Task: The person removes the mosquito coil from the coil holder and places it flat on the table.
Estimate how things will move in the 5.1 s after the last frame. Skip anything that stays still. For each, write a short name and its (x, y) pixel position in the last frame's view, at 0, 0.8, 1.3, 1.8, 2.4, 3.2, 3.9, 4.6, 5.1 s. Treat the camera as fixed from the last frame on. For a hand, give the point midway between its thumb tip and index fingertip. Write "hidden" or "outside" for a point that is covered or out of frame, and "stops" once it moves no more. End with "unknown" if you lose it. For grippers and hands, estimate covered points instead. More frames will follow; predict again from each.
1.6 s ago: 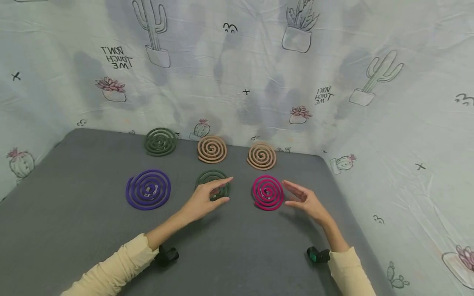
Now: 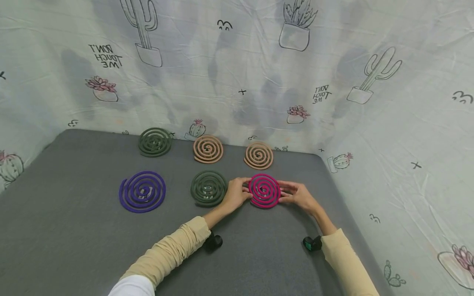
pink mosquito coil: (264, 191) (264, 191) (266, 191) (267, 194) (268, 200) (270, 209) (270, 216) stops
left hand: (250, 188) (250, 188) (251, 190) (253, 193) (253, 200) (254, 209) (255, 213) (257, 219) (256, 219)
right hand: (275, 193) (275, 192) (277, 193) (278, 196) (279, 201) (282, 209) (283, 215) stops

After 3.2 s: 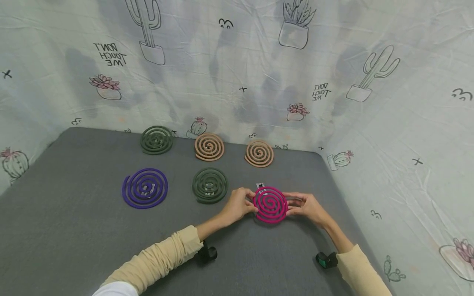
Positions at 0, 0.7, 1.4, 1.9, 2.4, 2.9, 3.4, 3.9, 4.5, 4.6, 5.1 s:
pink mosquito coil: (270, 205) (270, 211) (272, 214) stops
left hand: (255, 205) (256, 209) (257, 214) (256, 215) (256, 212) (256, 213) (255, 213) (247, 206) (203, 177) (199, 176) (196, 175)
right hand: (283, 205) (283, 211) (284, 215) (283, 215) (282, 214) (281, 214) (282, 215) (284, 203) (251, 190) (244, 187) (228, 184)

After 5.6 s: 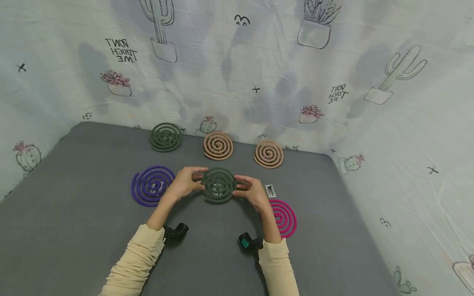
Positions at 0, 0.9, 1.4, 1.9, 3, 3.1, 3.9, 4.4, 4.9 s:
dark green mosquito coil: (218, 185) (219, 185) (219, 183) (221, 182) (221, 190) (221, 191) (221, 200) (220, 205) (220, 211)
left hand: (203, 179) (203, 180) (203, 180) (203, 180) (203, 189) (203, 191) (203, 201) (202, 206) (202, 212)
right hand: (231, 186) (231, 187) (231, 186) (233, 186) (235, 192) (235, 194) (235, 203) (234, 208) (233, 213)

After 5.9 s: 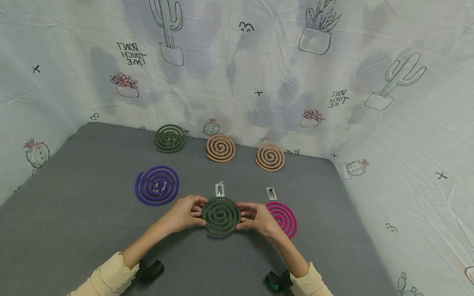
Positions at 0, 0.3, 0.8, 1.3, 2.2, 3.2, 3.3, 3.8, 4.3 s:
left hand: (203, 215) (203, 215) (203, 217) (204, 216) (203, 217) (196, 207) (188, 201) (143, 173) (142, 169)
right hand: (234, 219) (234, 219) (233, 220) (234, 220) (234, 220) (233, 209) (229, 205) (191, 201) (173, 195)

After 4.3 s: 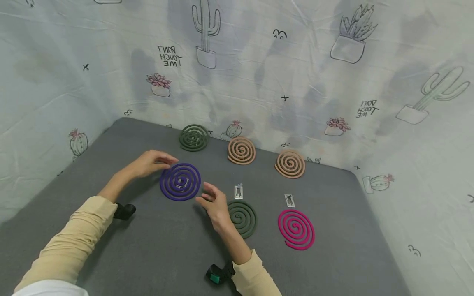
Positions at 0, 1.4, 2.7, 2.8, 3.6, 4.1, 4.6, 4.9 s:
left hand: (169, 164) (167, 165) (167, 168) (166, 169) (168, 174) (171, 175) (168, 181) (166, 184)

